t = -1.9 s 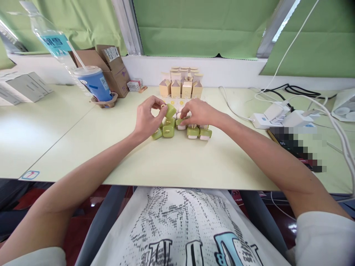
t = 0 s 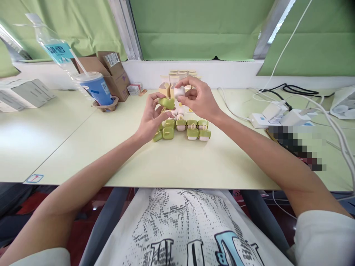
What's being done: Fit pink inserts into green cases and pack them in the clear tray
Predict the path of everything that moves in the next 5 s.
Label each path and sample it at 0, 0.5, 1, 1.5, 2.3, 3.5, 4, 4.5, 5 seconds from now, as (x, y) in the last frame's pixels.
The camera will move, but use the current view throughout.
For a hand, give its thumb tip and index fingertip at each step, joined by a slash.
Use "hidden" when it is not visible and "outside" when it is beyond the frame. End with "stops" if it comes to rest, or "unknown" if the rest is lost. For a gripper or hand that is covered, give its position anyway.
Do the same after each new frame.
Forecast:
green case with loop: (168, 103) (167, 106) (167, 109) (165, 110) (168, 109) (172, 105) (171, 101) stops
pale pink insert: (179, 92) (173, 101) (170, 105) (167, 106) (165, 105) (165, 103) (163, 100) (162, 102) (161, 103)
left hand: (171, 113)/(165, 98) (173, 116)/(165, 98) (174, 116)/(168, 101) (178, 122)/(167, 102) (176, 113)/(170, 95) (171, 106)/(167, 93) (167, 105)/(167, 90) (172, 110)/(168, 93) (176, 110)/(170, 95)
right hand: (173, 96)/(174, 89) (174, 108)/(171, 97) (177, 107)/(173, 102) (172, 108)/(169, 104) (167, 109)/(171, 105) (169, 116)/(167, 102) (166, 114)/(168, 99) (168, 103)/(167, 101) (170, 102)/(170, 101)

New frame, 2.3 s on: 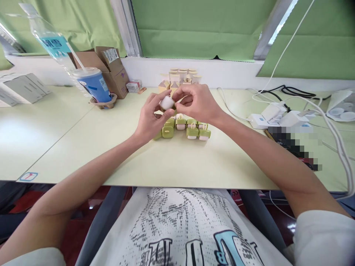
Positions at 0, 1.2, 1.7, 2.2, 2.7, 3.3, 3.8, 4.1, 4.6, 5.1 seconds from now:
green case with loop: (168, 108) (173, 103) (171, 100) (172, 102) (171, 101) (171, 100) (170, 101) (171, 101) (173, 97) (170, 98)
pale pink insert: (167, 103) (167, 100) (165, 97) (168, 98) (168, 99) (168, 99) (168, 101) (167, 97) (166, 97) (154, 90)
left hand: (176, 112)/(171, 93) (171, 105)/(168, 91) (167, 103)/(168, 88) (172, 108)/(169, 91) (177, 109)/(171, 93) (174, 105)/(168, 93) (178, 107)/(170, 96) (172, 106)/(166, 93) (171, 106)/(170, 93) (156, 94)/(156, 86)
right hand: (168, 107)/(171, 103) (169, 115)/(167, 101) (166, 113)/(169, 97) (168, 101)/(168, 99) (170, 100)/(171, 100) (169, 102)/(167, 98) (167, 101)/(168, 98) (166, 98)/(169, 95) (160, 108)/(168, 96) (164, 106)/(164, 90)

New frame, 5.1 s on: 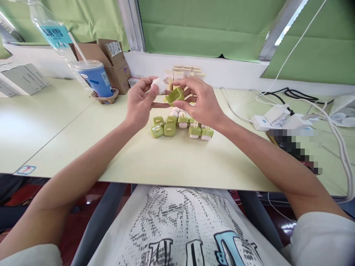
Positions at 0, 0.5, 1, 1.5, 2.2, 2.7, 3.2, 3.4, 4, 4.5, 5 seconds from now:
pale pink insert: (159, 86) (164, 92) (170, 98) (173, 93) (176, 98) (177, 95) (175, 101) (176, 102) (174, 99) (173, 99) (169, 96)
left hand: (161, 91)/(161, 82) (174, 104)/(166, 83) (179, 111)/(170, 85) (177, 106)/(159, 89) (169, 111)/(161, 96) (170, 102)/(165, 93) (170, 106)/(165, 93) (170, 105)/(165, 92) (172, 103)/(161, 98) (177, 119)/(170, 87) (182, 108)/(165, 90)
right hand: (168, 103)/(169, 88) (169, 108)/(175, 91) (166, 104)/(172, 91) (164, 104)/(168, 92) (165, 108)/(168, 97) (166, 109)/(173, 95) (175, 108)/(171, 104) (177, 109)/(171, 107) (176, 104)/(172, 100) (174, 104)/(178, 96) (175, 100)/(177, 96)

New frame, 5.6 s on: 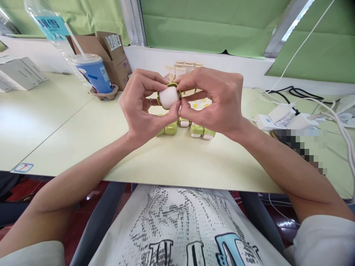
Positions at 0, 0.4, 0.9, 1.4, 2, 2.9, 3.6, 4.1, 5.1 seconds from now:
green case with loop: (169, 95) (171, 94) (170, 92) (168, 97) (166, 97) (181, 92) (175, 102) (174, 100) (172, 89)
pale pink insert: (169, 97) (171, 94) (171, 92) (169, 96) (167, 98) (173, 89) (171, 98) (171, 97) (164, 88)
left hand: (185, 104)/(163, 91) (182, 107)/(161, 92) (179, 115)/(161, 90) (181, 105)/(175, 87) (183, 114)/(173, 87) (185, 104)/(177, 79) (181, 100)/(170, 90) (179, 102)/(167, 86) (172, 92)/(170, 86)
right hand: (176, 104)/(176, 99) (175, 103)/(178, 94) (176, 98)/(178, 92) (180, 99)/(173, 97) (177, 97)/(172, 101) (185, 96)/(177, 82) (187, 104)/(172, 93) (185, 101)/(172, 95) (170, 91)/(168, 78)

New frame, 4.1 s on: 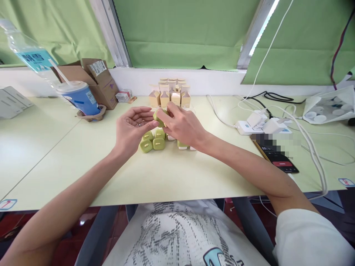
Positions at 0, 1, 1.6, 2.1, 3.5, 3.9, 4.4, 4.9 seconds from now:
green case with loop: (160, 117) (155, 110) (166, 105) (172, 137) (172, 145) stops
pale pink insert: (155, 116) (147, 111) (161, 109) hidden (173, 150) stops
left hand: (161, 124)/(150, 109) (152, 118)/(151, 110) (147, 125)/(145, 132) (185, 217)/(187, 224) (140, 128)/(145, 128) (141, 129)/(145, 129) (146, 130)/(151, 130) (149, 130)/(149, 126)
right hand: (168, 119)/(155, 115) (151, 116)/(148, 103) (162, 111)/(155, 102) (172, 142)/(165, 137) (173, 138)/(174, 138) (173, 137)/(175, 139) (187, 123)/(172, 123) (188, 120)/(179, 119)

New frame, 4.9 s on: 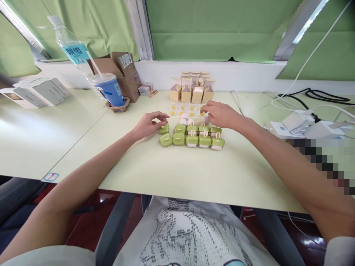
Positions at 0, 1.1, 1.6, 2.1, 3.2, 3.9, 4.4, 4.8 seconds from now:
empty green case: (179, 139) (179, 140) (182, 129) (189, 138) (190, 142) (192, 144) (191, 142) (191, 145)
pale pink insert: (191, 122) (207, 94) (214, 124) (205, 134) (194, 141) (193, 141) (191, 141) (190, 145)
left hand: (169, 123)/(169, 119) (184, 143)/(179, 141) (184, 124)/(178, 129) (188, 135)/(195, 136) (194, 136)/(190, 136) (198, 146)/(196, 135) (198, 146)/(190, 137) (201, 149)/(186, 145)
right hand: (210, 116)/(200, 115) (203, 99)/(207, 89) (211, 134)/(214, 117) (203, 143)/(202, 134) (194, 147)/(191, 136) (194, 146)/(196, 140) (197, 148)/(195, 140) (199, 147)/(194, 145)

